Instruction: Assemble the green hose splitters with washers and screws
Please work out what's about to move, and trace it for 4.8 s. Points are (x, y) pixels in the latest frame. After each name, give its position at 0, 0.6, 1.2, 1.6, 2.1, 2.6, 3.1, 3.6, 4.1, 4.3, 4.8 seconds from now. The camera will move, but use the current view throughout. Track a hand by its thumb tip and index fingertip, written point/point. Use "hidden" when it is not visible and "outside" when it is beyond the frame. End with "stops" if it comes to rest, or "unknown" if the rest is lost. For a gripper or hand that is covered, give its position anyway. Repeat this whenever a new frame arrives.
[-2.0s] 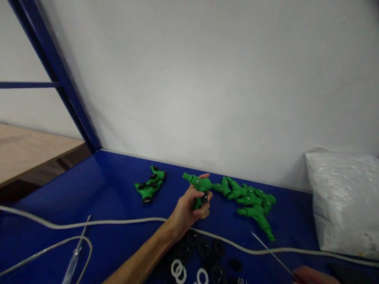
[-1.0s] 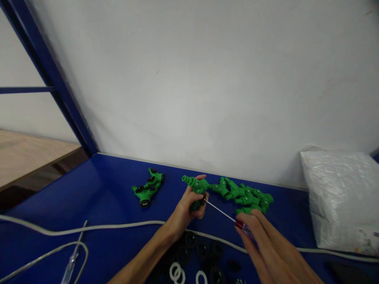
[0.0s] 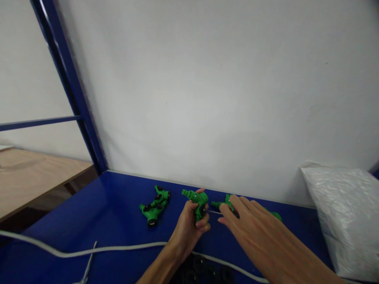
red-handled screwdriver: (217, 213) (218, 214) (216, 214) (221, 217) (222, 219) (229, 221) (227, 220) (223, 220) (235, 225) (222, 218) hidden
right hand: (235, 217)/(223, 216) (247, 231)/(223, 222) (244, 230)/(223, 221) (251, 239)/(227, 234) (254, 244)/(225, 233) (254, 246)/(226, 220) (237, 222)/(235, 228) (245, 237)/(230, 230) (243, 228)/(237, 226) (244, 241)/(228, 228) unknown

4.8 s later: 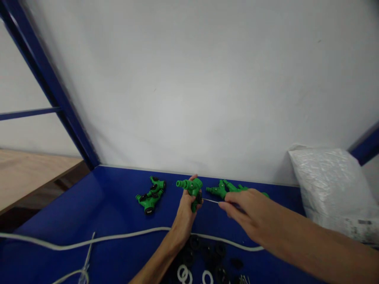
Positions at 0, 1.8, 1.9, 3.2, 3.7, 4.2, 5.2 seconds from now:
green hose splitter: (192, 188) (195, 190) (195, 190) (208, 201) (208, 199) (210, 204) (210, 215)
red-handled screwdriver: hidden (219, 206) (221, 208) hidden hidden (249, 247) (249, 247)
black valve knob: (236, 263) (236, 263) (236, 263) (238, 226) (224, 193) (226, 197) (219, 202)
left hand: (196, 194)/(192, 175) (199, 196)/(195, 178) (199, 196)/(195, 177) (209, 195)/(214, 186) (212, 196)/(218, 189) (213, 199)/(218, 192) (219, 206)/(224, 205)

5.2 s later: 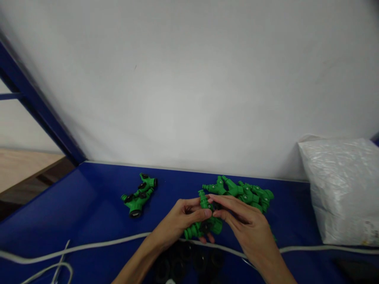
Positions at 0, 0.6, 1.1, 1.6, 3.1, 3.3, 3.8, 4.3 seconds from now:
green hose splitter: (203, 222) (203, 224) (204, 220) (200, 222) (203, 230) (205, 237) (206, 238) (208, 243)
black valve knob: (215, 206) (212, 211) (212, 208) hidden (208, 211) (212, 216) (213, 218) (215, 223)
small metal screw: hidden hidden hidden hidden (248, 250) (222, 213) (219, 217) (219, 221)
left hand: (214, 212)/(221, 208) (211, 211)/(219, 208) (210, 205)/(215, 204) (212, 207)/(217, 201) (207, 213)/(214, 208) (210, 217)/(218, 213) (214, 221)/(219, 218) (217, 228)/(221, 221)
right hand: (215, 209)/(210, 198) (215, 210)/(209, 208) (219, 209)/(206, 204) (217, 208)/(205, 206) (250, 257)/(245, 258) (229, 207)/(223, 213) (223, 213)/(218, 221) (222, 216)/(221, 217)

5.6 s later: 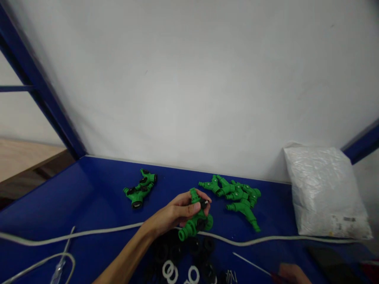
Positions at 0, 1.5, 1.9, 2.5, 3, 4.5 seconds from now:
green hose splitter: (197, 219) (195, 220) (186, 205) (178, 198) (182, 201) (184, 203)
black valve knob: (204, 204) (202, 205) (194, 192) (188, 192) (192, 192) (193, 194)
small metal screw: (208, 203) (207, 205) (198, 192) (192, 192) (195, 192) (197, 195)
left hand: (201, 205)/(208, 202) (202, 203)/(211, 203) (189, 188)/(198, 188) (182, 178)/(191, 190) (185, 181)/(195, 191) (191, 184)/(199, 192)

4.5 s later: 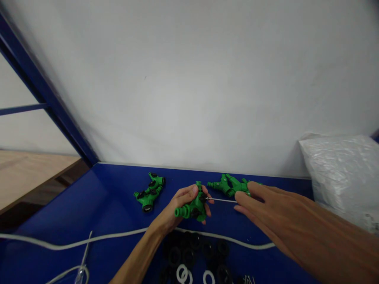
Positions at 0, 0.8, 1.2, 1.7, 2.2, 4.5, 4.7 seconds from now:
right hand: (265, 205)/(233, 210) (267, 235)/(238, 213) (272, 227)/(237, 210) (253, 203)/(241, 208) (261, 200)/(243, 210) (268, 235)/(234, 204) (270, 236)/(234, 211)

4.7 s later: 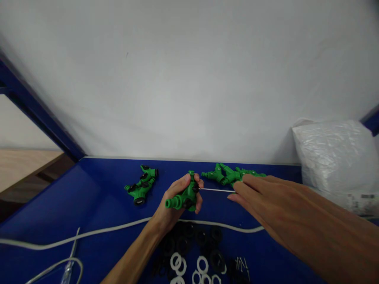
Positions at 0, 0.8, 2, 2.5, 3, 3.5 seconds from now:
red-handled screwdriver: (226, 191) (226, 195) hidden (226, 193) (227, 194) (215, 194)
right hand: (263, 221)/(227, 199) (262, 207)/(228, 198) unknown

